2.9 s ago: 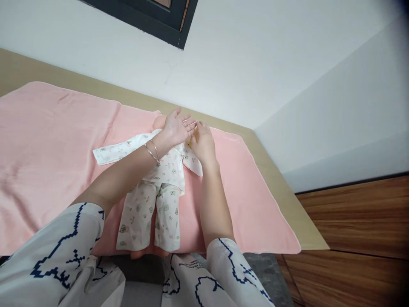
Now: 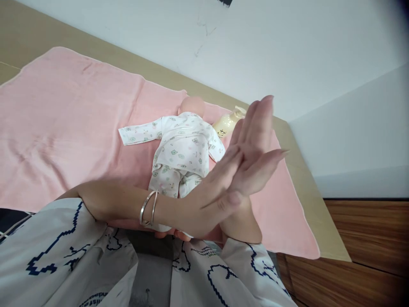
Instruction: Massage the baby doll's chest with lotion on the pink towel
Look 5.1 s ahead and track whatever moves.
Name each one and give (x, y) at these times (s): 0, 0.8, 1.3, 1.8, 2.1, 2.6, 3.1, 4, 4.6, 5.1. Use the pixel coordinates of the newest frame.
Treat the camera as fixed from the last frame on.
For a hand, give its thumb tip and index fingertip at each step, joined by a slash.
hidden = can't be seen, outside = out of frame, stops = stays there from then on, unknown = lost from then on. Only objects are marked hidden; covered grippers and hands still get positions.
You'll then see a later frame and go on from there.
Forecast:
left hand: (249, 195)/(250, 149) (221, 141)/(230, 112) (236, 155)/(252, 120) unknown
right hand: (270, 152)/(270, 95) (215, 167)/(226, 113) (227, 168)/(229, 117) (184, 168)/(188, 121) (200, 148)/(205, 115) (186, 140)/(182, 115) (194, 127)/(198, 121) (186, 136)/(182, 123) (188, 132)/(190, 120) (189, 133)/(186, 121)

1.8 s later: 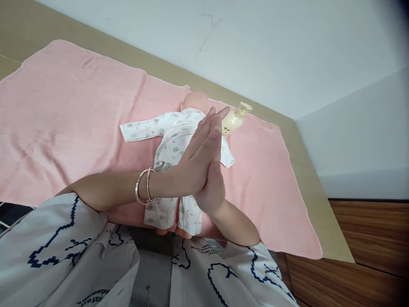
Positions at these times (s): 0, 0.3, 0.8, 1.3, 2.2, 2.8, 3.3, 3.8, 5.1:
baby doll in white patterned pajamas: (177, 155) (177, 155) (177, 155) (186, 158) (185, 158) stops
right hand: (186, 166)/(192, 117) (204, 145)/(210, 111) (189, 137)/(185, 111) (197, 124)/(201, 117) (189, 133)/(185, 119) (191, 128)/(193, 117) (192, 130)/(189, 118) (194, 129)/(194, 123) (192, 135)/(193, 127)

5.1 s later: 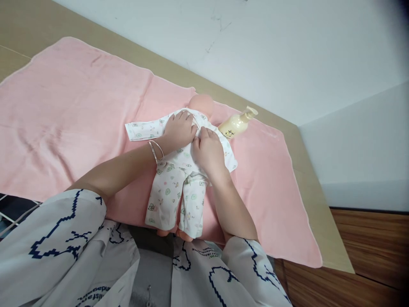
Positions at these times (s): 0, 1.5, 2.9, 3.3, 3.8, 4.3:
left hand: (193, 126)/(193, 121) (198, 134)/(196, 125) (192, 124)/(194, 117) (192, 124)/(193, 117) (192, 126)/(195, 121) (195, 131)/(191, 131)
right hand: (197, 137)/(198, 128) (203, 128)/(202, 118) (200, 127)/(202, 117) (199, 128)/(201, 117) (198, 132)/(199, 127) (201, 132)/(201, 123)

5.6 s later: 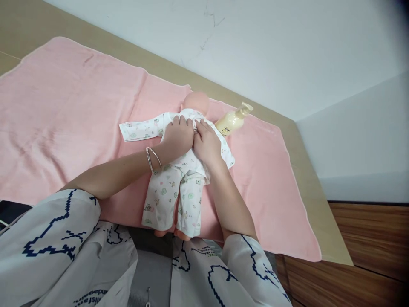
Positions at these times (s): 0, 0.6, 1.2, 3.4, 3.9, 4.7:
left hand: (189, 131)/(189, 122) (189, 127)/(190, 114) (188, 120)/(191, 115) (221, 86)/(220, 84) (231, 81)/(229, 91) (200, 102)/(207, 110)
right hand: (197, 132)/(193, 121) (193, 130)/(193, 120) (192, 127)/(193, 114) (238, 116)/(251, 92) (234, 121)/(240, 102) (227, 122)/(226, 111)

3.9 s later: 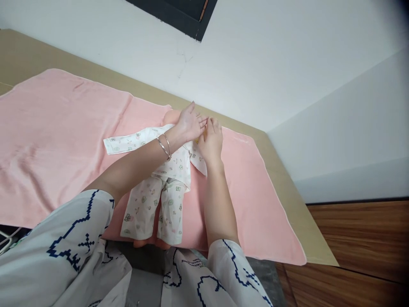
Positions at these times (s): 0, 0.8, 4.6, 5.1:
left hand: (195, 103)/(198, 110) (169, 119)/(180, 126) (194, 170)/(206, 140) (196, 169)/(220, 154)
right hand: (204, 134)/(207, 119) (198, 135)/(197, 126) unknown

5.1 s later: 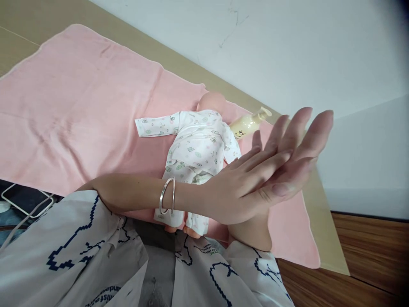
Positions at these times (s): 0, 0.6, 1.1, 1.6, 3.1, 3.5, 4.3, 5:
left hand: (299, 184)/(312, 163) (211, 114)/(212, 117) (209, 117)/(210, 118) (208, 118)/(209, 118) (207, 132)/(210, 125) (209, 123)/(205, 116) (209, 129)/(207, 117) (206, 124)/(205, 116)

